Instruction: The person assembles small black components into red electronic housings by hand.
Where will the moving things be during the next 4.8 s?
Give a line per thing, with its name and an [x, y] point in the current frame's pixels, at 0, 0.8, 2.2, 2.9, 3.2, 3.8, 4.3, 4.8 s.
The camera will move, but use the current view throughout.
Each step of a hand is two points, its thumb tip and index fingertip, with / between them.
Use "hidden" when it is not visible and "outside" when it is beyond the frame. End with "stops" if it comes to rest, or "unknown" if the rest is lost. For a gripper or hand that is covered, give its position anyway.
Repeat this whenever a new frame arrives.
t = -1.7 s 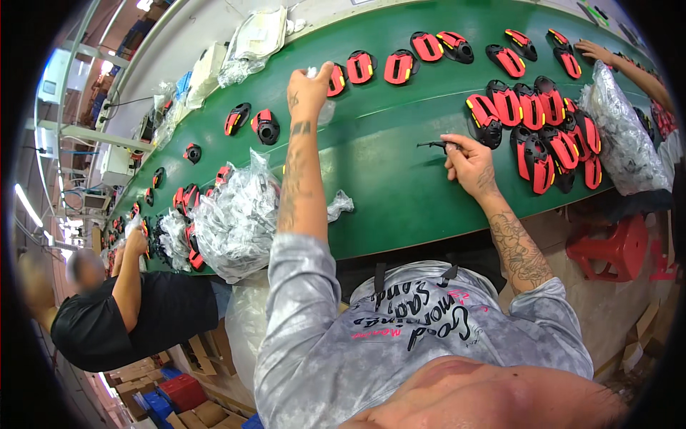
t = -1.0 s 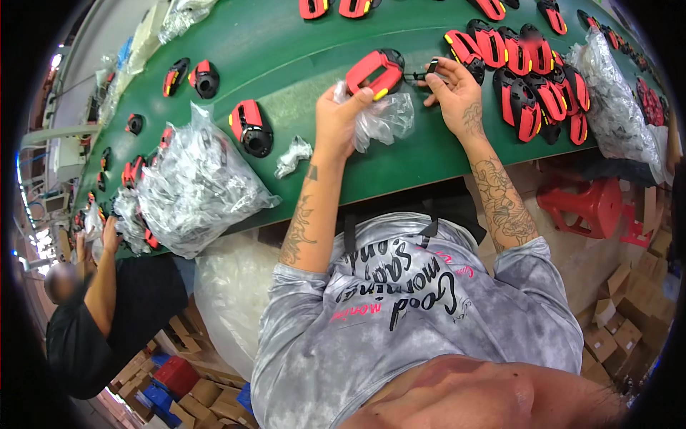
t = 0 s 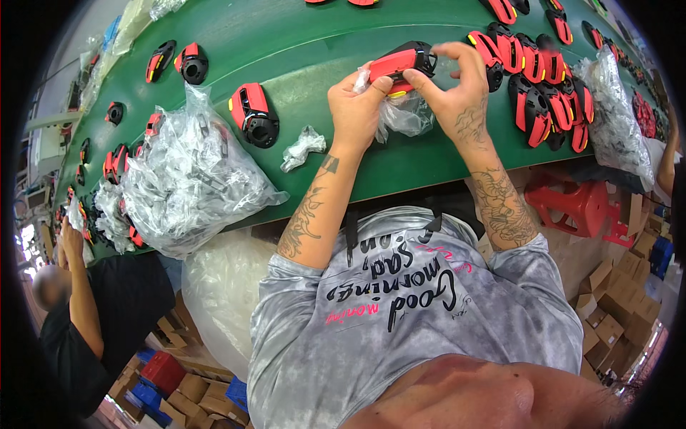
red and black housing: [401, 66] [404, 71] [178, 42] stops
bunch of crumpled clear wrappers: [402, 113] [403, 115] [341, 189] [389, 119] [392, 114] [388, 114] [391, 112] [389, 118]
small clear plastic parts bag: [303, 148] [303, 148] [351, 129] [427, 82] [428, 78] [420, 70] [418, 75] [413, 59]
left hand: [392, 78]/[389, 62] [382, 74]/[385, 64] [343, 140]/[328, 132] [411, 82]/[403, 77] [400, 69]/[396, 66] [383, 57]/[389, 62] [388, 54]/[394, 62] [395, 61]/[390, 52]
right hand: [413, 72]/[438, 44] [407, 75]/[418, 47] [356, 132]/[343, 112] [467, 57]/[460, 56] [520, 61]/[514, 51] [433, 95]/[430, 90] [421, 98]/[416, 100] [429, 88]/[421, 90]

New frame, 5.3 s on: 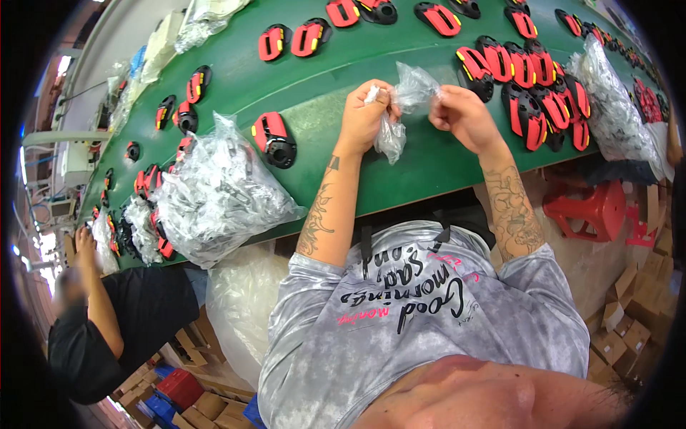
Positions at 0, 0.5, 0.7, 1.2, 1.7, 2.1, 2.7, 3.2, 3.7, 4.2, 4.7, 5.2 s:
red and black housing: [273, 42] [273, 42] [273, 42] [276, 34] [324, 8] [394, 83] [393, 79] [394, 79] [394, 86] [397, 90] [320, 64] [205, 102]
small black clip: hidden [429, 118] [428, 106] [418, 96] [424, 105] [431, 91] [404, 82] hidden hidden hidden hidden hidden
bunch of crumpled clear wrappers: [389, 136] [387, 90] [285, 61] [279, 77] [310, 65] [387, 128] [392, 128] [388, 129] [379, 132] [391, 131] [411, 141] [424, 161]
small clear plastic parts bag: [414, 89] [390, 82] hidden hidden hidden hidden hidden hidden hidden hidden hidden hidden
left hand: [391, 91]/[397, 88] [369, 66]/[377, 60] [265, 27]/[247, 32] [282, 37]/[252, 52] [305, 37]/[283, 27] [381, 92]/[385, 83] [386, 93]/[390, 85] [376, 91]/[377, 90] [370, 89]/[373, 87] [387, 104]/[383, 81] [405, 106]/[402, 83] [438, 126]/[439, 112]
right hand: [439, 93]/[435, 107] [440, 114]/[442, 124] [437, 106]/[440, 105] [433, 99]/[423, 90] [436, 102]/[425, 98] [442, 91]/[435, 89] [411, 74]/[415, 78] [384, 96]/[408, 64] [401, 96]/[410, 67] [407, 98]/[412, 68] [330, 70]/[334, 41] [240, 94]/[236, 67]

